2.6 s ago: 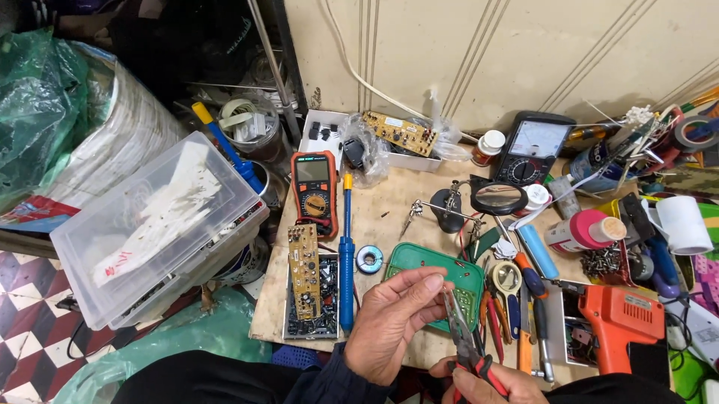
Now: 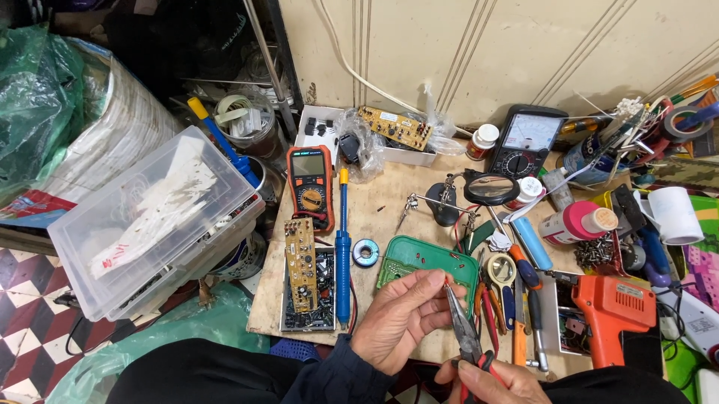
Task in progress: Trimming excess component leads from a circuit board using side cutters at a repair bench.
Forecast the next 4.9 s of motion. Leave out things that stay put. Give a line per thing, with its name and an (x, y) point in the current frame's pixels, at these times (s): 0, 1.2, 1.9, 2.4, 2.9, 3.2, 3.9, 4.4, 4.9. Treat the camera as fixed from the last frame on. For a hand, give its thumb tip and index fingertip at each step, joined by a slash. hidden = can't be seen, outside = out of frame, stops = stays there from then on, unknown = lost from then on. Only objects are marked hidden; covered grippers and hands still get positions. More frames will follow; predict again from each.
right hand: (461, 366)/(438, 378) (457, 363)/(435, 374) (462, 363)/(443, 381) (461, 368)/(444, 387) (460, 371)/(441, 389) (461, 370)/(442, 390) (463, 371)/(448, 402) (460, 377)/(438, 392) (462, 374)/(446, 394)

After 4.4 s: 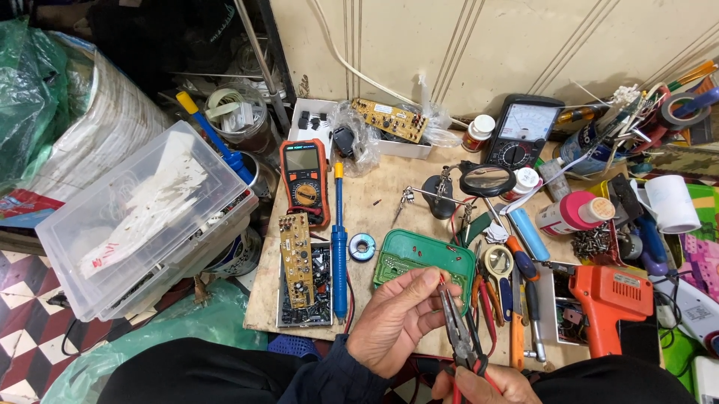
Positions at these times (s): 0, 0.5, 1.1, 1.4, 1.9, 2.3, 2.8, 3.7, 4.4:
red and black needle-nose pliers: (462, 343) (467, 341) (468, 340) (466, 341) (435, 353) (404, 352) (400, 331) (391, 334) (386, 321)
tiny component with wire leads: (442, 278) (445, 280) (445, 281) (443, 281) (391, 250) (376, 243) (388, 244) (389, 230) hidden
left hand: (431, 277)/(446, 276) (433, 277)/(443, 280) (433, 278)/(443, 281) (433, 277)/(444, 279) (386, 250)/(389, 246) (360, 237)/(365, 233) (388, 246)/(390, 244) (387, 228)/(389, 229) (411, 253)/(403, 244)
right hand: (458, 368)/(436, 383) (459, 365)/(443, 386) (458, 364)/(444, 385) (457, 365)/(444, 388) (429, 365)/(420, 384) (404, 363)/(418, 371) (400, 345)/(415, 325) (395, 345)/(412, 332) outside

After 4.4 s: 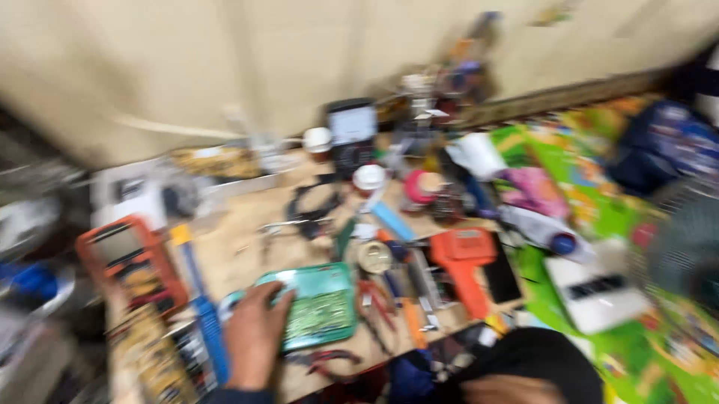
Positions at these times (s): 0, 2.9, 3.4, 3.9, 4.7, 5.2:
red and black needle-nose pliers: (317, 360) (317, 360) (317, 360) (317, 360) (330, 352) (332, 394)
right hand: (497, 395)/(472, 389) (630, 290)/(608, 297) (609, 340)/(585, 337) (445, 363)/(423, 343) (328, 373)/(328, 339) (332, 403)/(330, 403)

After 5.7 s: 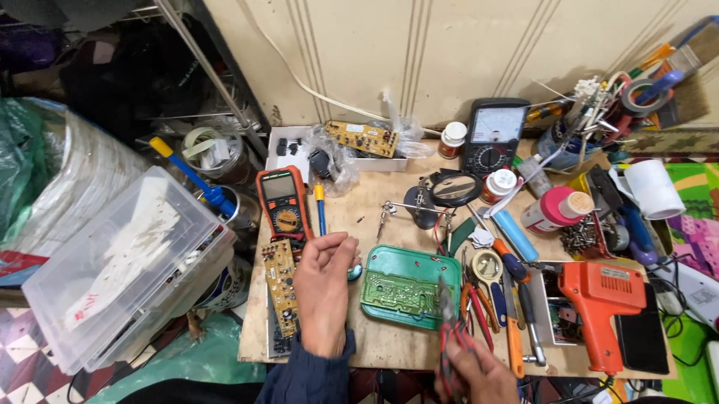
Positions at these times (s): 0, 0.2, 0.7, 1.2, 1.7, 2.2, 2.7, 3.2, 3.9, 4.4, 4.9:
red and black needle-nose pliers: (451, 323) (451, 311) (443, 296) (454, 295) (482, 297) (514, 307) (435, 330) (435, 332) (438, 332) stops
tiny component with wire leads: (354, 239) (341, 271) (335, 276) (343, 279) (354, 285) (407, 271) (393, 273) (397, 279) (395, 284) (396, 287) (395, 290)
left hand: (354, 241)/(349, 237) (338, 277)/(337, 266) (337, 283)/(341, 275) (344, 284)/(347, 281) (355, 286)/(357, 285) (412, 278)/(411, 268) (384, 282)/(391, 267) (389, 284)/(400, 269) (389, 286)/(400, 272) (390, 287)/(403, 276) (391, 288)/(402, 279)
right hand: (448, 346)/(447, 337) (446, 333)/(441, 325) (426, 311)/(423, 314) (436, 313)/(436, 312) (461, 317)/(460, 316) (489, 327)/(487, 315) (432, 351)/(421, 337) (428, 353)/(417, 346) (432, 355)/(418, 349) (433, 358)/(420, 350) (429, 358)/(417, 356)

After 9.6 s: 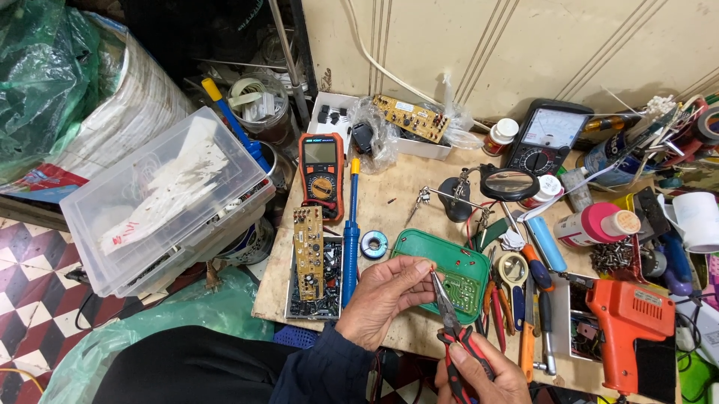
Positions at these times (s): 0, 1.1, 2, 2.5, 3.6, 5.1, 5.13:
red and black needle-nose pliers: (452, 323) (449, 325) (453, 321) (454, 320) (457, 329) (443, 341) (443, 341)
tiny component with wire leads: (434, 267) (434, 265) (436, 262) (437, 263) (435, 274) (389, 238) (391, 237)
left hand: (426, 266)/(436, 268) (425, 263)/(433, 265) (428, 263)/(435, 263) (430, 263)/(437, 264) (429, 268)/(433, 271) (389, 238)/(392, 241) (392, 237)/(394, 240)
right hand: (450, 346)/(439, 339) (452, 349)/(438, 339) (455, 343)/(440, 336) (453, 342)/(441, 331) (456, 349)/(450, 352) (445, 358)/(428, 350) (444, 357)/(428, 349)

